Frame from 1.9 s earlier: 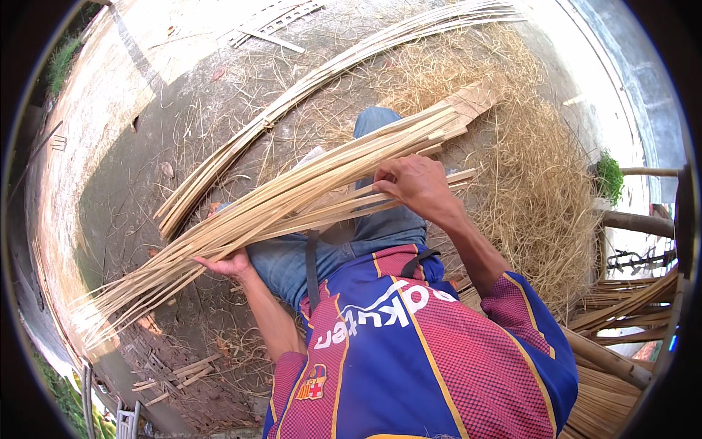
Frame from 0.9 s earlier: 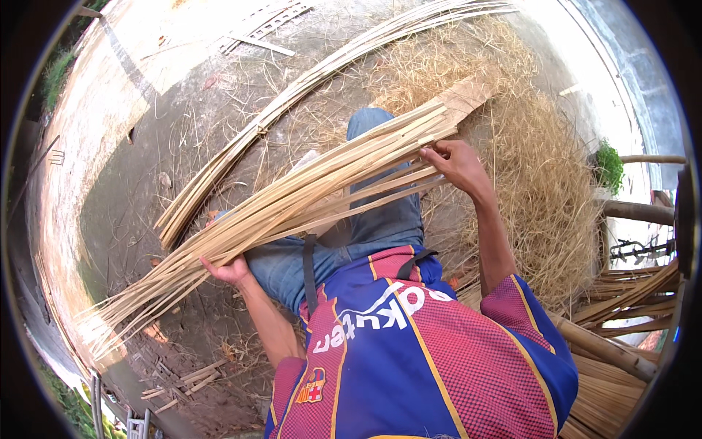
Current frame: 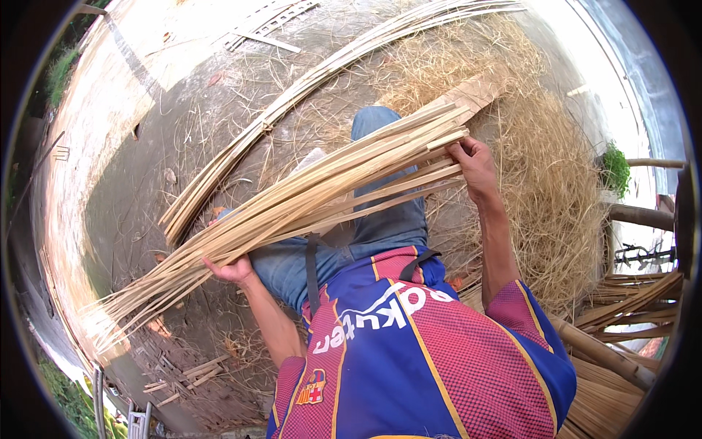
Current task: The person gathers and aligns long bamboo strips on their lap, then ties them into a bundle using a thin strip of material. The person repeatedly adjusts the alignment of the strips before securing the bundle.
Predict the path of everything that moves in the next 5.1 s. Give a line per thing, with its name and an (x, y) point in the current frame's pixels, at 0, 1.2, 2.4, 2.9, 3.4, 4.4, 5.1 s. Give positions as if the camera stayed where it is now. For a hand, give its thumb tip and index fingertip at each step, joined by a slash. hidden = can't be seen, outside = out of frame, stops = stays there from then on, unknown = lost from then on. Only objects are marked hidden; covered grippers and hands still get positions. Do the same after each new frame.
right hand: (447, 140)/(442, 140) (438, 147)/(445, 141) (440, 120)/(434, 116) (411, 143)/(409, 140) (416, 162)/(421, 161) (417, 166)/(421, 162) (341, 193)/(343, 179)

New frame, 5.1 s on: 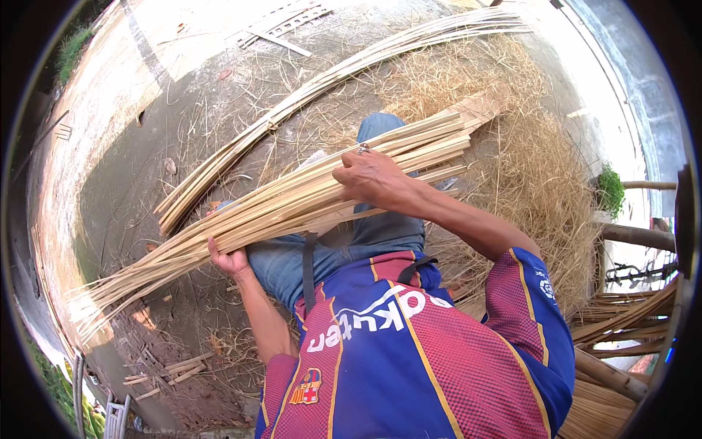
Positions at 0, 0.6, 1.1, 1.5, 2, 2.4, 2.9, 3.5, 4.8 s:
loose bundle of long bamboo strips: (274, 209) (287, 203) (293, 203) (291, 202) (278, 205) (256, 198) (251, 185) (261, 189) (345, 195)
left hand: (211, 239)/(208, 217) (206, 237)/(204, 217) (206, 239)/(202, 220) (205, 238)/(201, 219) (199, 232)/(201, 218) (209, 207)/(211, 199) (311, 140)/(314, 127) (186, 294)/(205, 268) (208, 290)/(201, 275)
right hand: (344, 194)/(348, 180) (457, 137)/(464, 132) (482, 97)/(456, 85) (486, 98)/(456, 85) (483, 108)/(467, 82) (304, 255)/(301, 249) (287, 170)/(274, 152) (432, 94)/(412, 78) (480, 95)/(464, 90)

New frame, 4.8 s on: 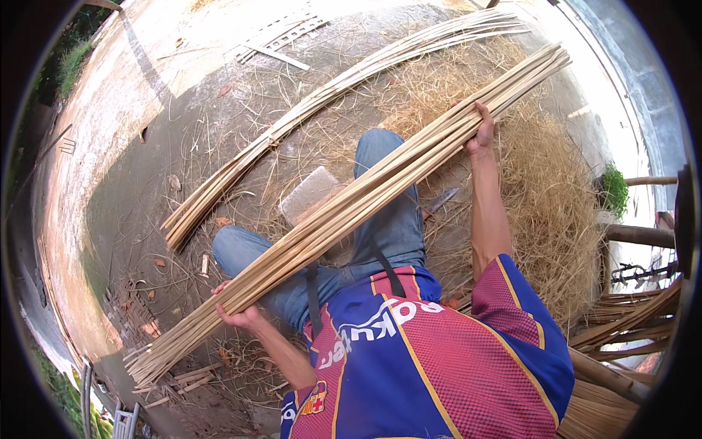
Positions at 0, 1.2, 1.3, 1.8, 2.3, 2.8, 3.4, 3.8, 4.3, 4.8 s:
loose bundle of long bamboo strips: (346, 212) (262, 272) (262, 273) (257, 275) (324, 218) (282, 145) (287, 170) (293, 156) (275, 203) (268, 214)
left hand: (216, 304)/(209, 290) (225, 296)/(213, 284) (224, 296)/(213, 283) (215, 312)/(217, 291) (199, 302)/(201, 294) (187, 233)/(187, 222) (217, 241)/(221, 227) (233, 221)/(240, 206) (274, 270)/(302, 249) (200, 400)/(193, 368)
right hand: (478, 104)/(462, 100) (285, 272)/(258, 253) (287, 274)/(256, 256) (297, 255)/(260, 252) (286, 256)/(257, 250) (319, 153)/(274, 118) (280, 153)/(276, 155) (300, 117)/(293, 120) (335, 83)/(328, 86) (343, 86)/(332, 91)

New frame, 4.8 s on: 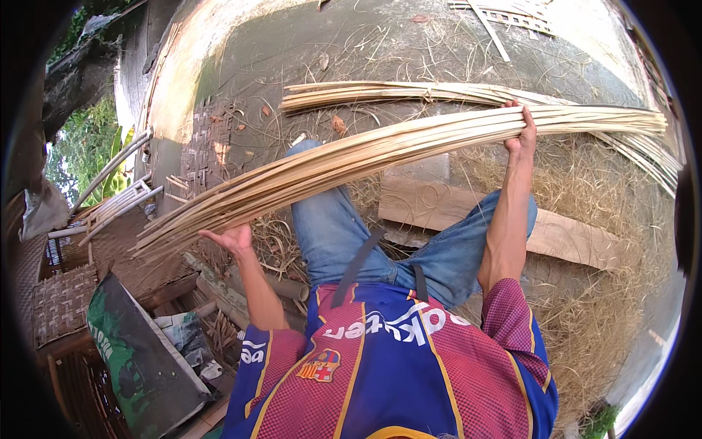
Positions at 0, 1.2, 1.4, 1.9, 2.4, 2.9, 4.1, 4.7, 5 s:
loose bundle of long bamboo strips: (367, 154) (331, 165) (357, 159) (370, 158) (391, 155) (397, 153) (389, 159) stops
left hand: (200, 232)/(219, 206) (272, 172)/(277, 164) (286, 167)/(290, 159) (247, 192)/(267, 179) (250, 183)/(262, 166) stops
right hand: (523, 106)/(511, 100) (485, 100)/(497, 94) (370, 136)/(379, 120) (370, 144)/(383, 141) (455, 152)/(465, 165) (538, 134)/(541, 137) (499, 79)/(494, 87) (486, 80)/(482, 93) (480, 102)/(481, 107)

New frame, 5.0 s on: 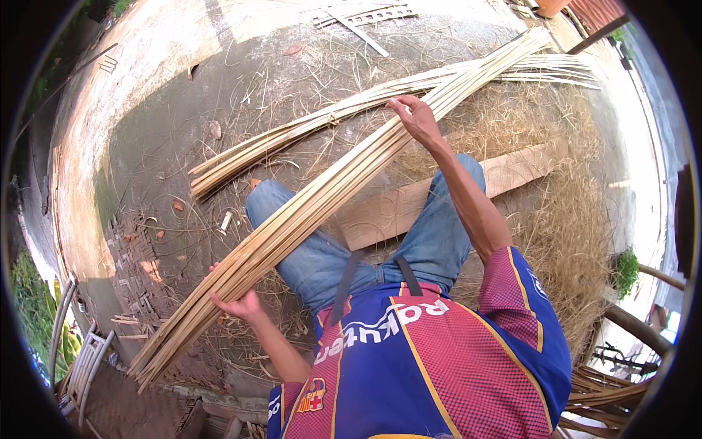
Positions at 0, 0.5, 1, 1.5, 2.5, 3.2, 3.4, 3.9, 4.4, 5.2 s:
loose bundle of long bamboo strips: (327, 192) (321, 178) (280, 225) (255, 254) (253, 255) (255, 253) (255, 254) (254, 255) (251, 258) (258, 253)
left hand: (213, 294)/(210, 271) (198, 275)/(198, 255) (230, 257)/(228, 245) (236, 267)/(244, 248) (181, 344)/(189, 342) (202, 350)/(195, 344) (209, 348)/(204, 343) (202, 344)/(205, 344) (187, 349)/(184, 345) (184, 342)/(184, 340)
right hand: (391, 102)/(389, 107) (507, 133)/(502, 134) (461, 119)/(467, 106) (282, 221)/(269, 202) (283, 219)/(271, 201) (282, 219)/(272, 200) (283, 218)/(271, 201) (285, 226)/(272, 203) stops

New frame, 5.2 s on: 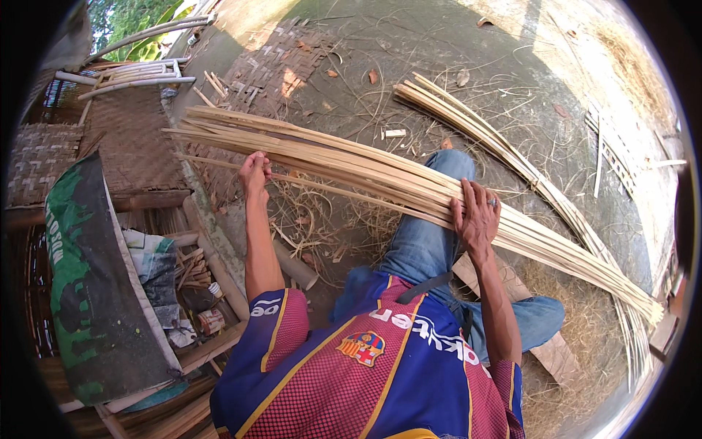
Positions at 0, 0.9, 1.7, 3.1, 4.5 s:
loose bundle of long bamboo strips: (411, 187) (422, 207) (423, 211) (408, 202) (448, 210)
left hand: (260, 153)/(262, 151) (339, 166)/(364, 148) (339, 168)/(364, 148) (345, 167)/(369, 151) (311, 184)/(318, 195)
right hand: (455, 200)/(466, 180) (454, 192)/(470, 204) (455, 208)/(469, 201) (461, 187)/(465, 183) (462, 186)/(466, 200)

